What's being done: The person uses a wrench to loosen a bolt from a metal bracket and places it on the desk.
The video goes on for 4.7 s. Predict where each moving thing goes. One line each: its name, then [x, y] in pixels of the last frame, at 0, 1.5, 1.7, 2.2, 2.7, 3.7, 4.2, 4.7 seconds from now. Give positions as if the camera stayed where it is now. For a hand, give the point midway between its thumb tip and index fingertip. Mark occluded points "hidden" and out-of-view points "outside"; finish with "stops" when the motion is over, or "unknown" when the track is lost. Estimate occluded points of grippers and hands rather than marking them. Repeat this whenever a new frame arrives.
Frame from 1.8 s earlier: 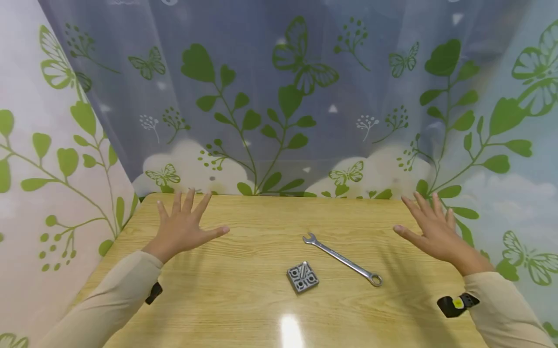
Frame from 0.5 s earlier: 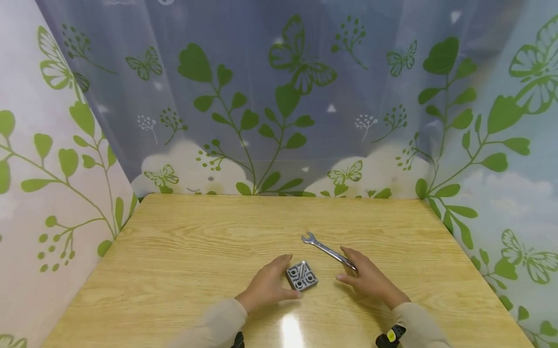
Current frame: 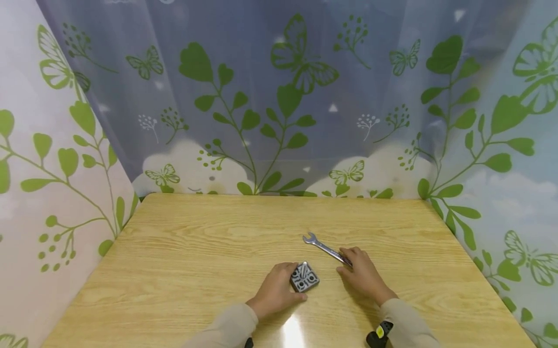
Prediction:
gray square metal bracket with bolt: [304, 277] [302, 265] [297, 261] [291, 255] [286, 252] [280, 248] stops
left hand: [301, 275] [297, 260] [292, 254] [286, 249] [283, 254] [279, 244] stops

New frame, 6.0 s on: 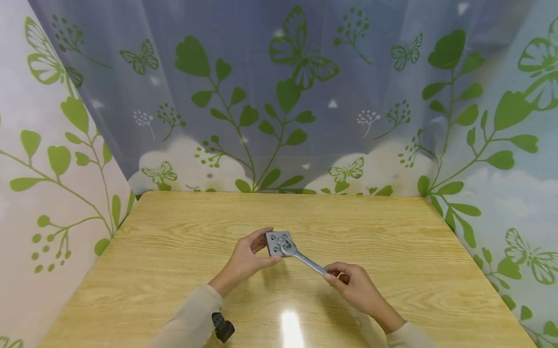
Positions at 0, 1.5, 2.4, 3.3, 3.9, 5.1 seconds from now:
gray square metal bracket with bolt: [279, 244] [280, 249] [279, 251] [285, 270] [284, 266] [275, 243]
silver combination wrench: [320, 270] [317, 271] [316, 272] [321, 253] [324, 252] [308, 271]
left hand: [278, 239] [278, 242] [280, 245] [286, 262] [285, 259] [277, 239]
right hand: [320, 269] [315, 269] [314, 269] [318, 249] [322, 249] [307, 269]

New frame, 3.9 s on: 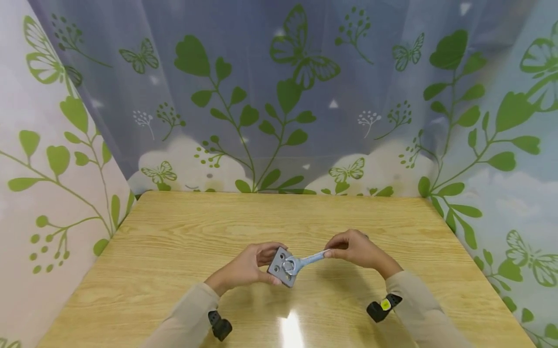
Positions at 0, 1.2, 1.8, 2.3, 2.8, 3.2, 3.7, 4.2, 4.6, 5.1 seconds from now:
gray square metal bracket with bolt: [284, 267] [275, 244] [273, 242] [275, 243] [277, 245] [284, 260] [289, 273] [290, 276] [280, 263] [273, 248]
silver combination wrench: [324, 253] [308, 272] [301, 275] [302, 281] [310, 273] [321, 259] [320, 254] [321, 253] [339, 249] [323, 268]
left hand: [285, 260] [277, 240] [277, 239] [279, 239] [279, 241] [284, 254] [292, 265] [292, 267] [283, 257] [276, 241]
right hand: [322, 250] [308, 270] [300, 277] [298, 278] [306, 271] [317, 256] [318, 249] [319, 249] [332, 245] [319, 263]

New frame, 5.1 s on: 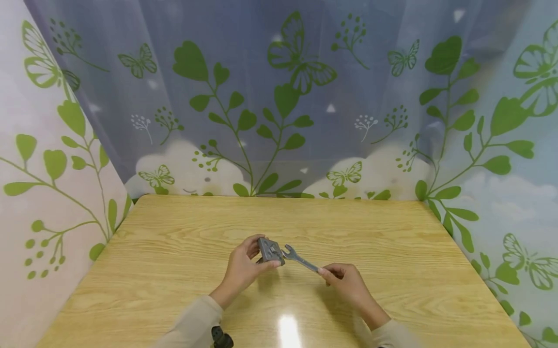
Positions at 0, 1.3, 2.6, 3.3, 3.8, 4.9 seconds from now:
gray square metal bracket with bolt: [270, 251] [278, 252] [291, 288] [280, 263] [275, 254] [277, 255]
silver combination wrench: [321, 272] [312, 272] [319, 258] [335, 259] [317, 272] [308, 277]
left hand: [274, 244] [280, 246] [295, 277] [282, 257] [277, 249] [280, 249]
right hand: [317, 266] [308, 270] [315, 254] [326, 255] [313, 268] [306, 274]

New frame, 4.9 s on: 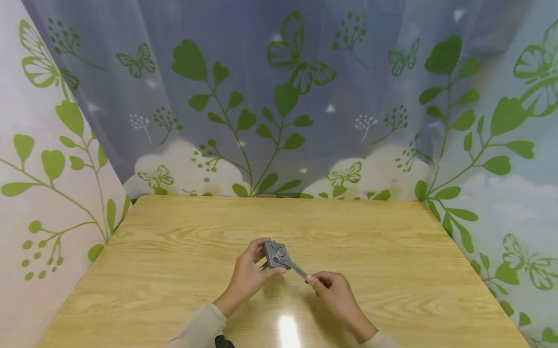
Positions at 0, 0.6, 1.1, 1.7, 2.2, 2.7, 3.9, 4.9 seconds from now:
gray square metal bracket with bolt: [276, 255] [280, 263] [288, 288] [292, 297] [287, 287] [279, 266] [272, 250] [274, 250]
silver combination wrench: [308, 277] [316, 272] [320, 265] [317, 265] [331, 271] [336, 268] [312, 272] [310, 273]
left hand: [279, 249] [281, 256] [290, 278] [294, 287] [289, 278] [281, 257] [274, 243] [276, 243]
right hand: [305, 274] [311, 268] [314, 263] [313, 264] [326, 268] [330, 266] [309, 269] [306, 271]

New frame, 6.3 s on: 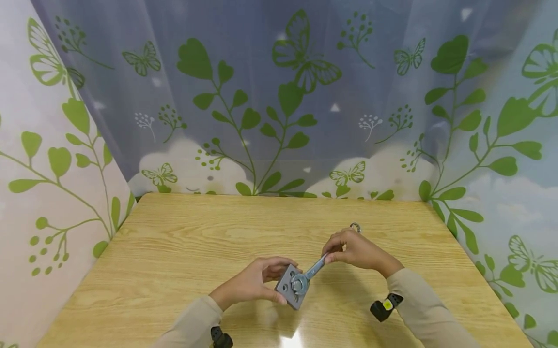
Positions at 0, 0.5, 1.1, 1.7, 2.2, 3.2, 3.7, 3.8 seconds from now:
gray square metal bracket with bolt: [292, 286] [283, 274] [277, 256] [278, 254] [281, 257] [295, 292] [290, 287] [288, 281]
silver combination wrench: [325, 258] [341, 260] [325, 275] [314, 276] [317, 275] [322, 262] [332, 262] [339, 258]
left hand: [292, 275] [283, 264] [279, 248] [280, 248] [281, 250] [297, 282] [292, 279] [290, 274]
right hand: [321, 255] [333, 256] [320, 271] [310, 273] [312, 271] [318, 259] [327, 258] [331, 257]

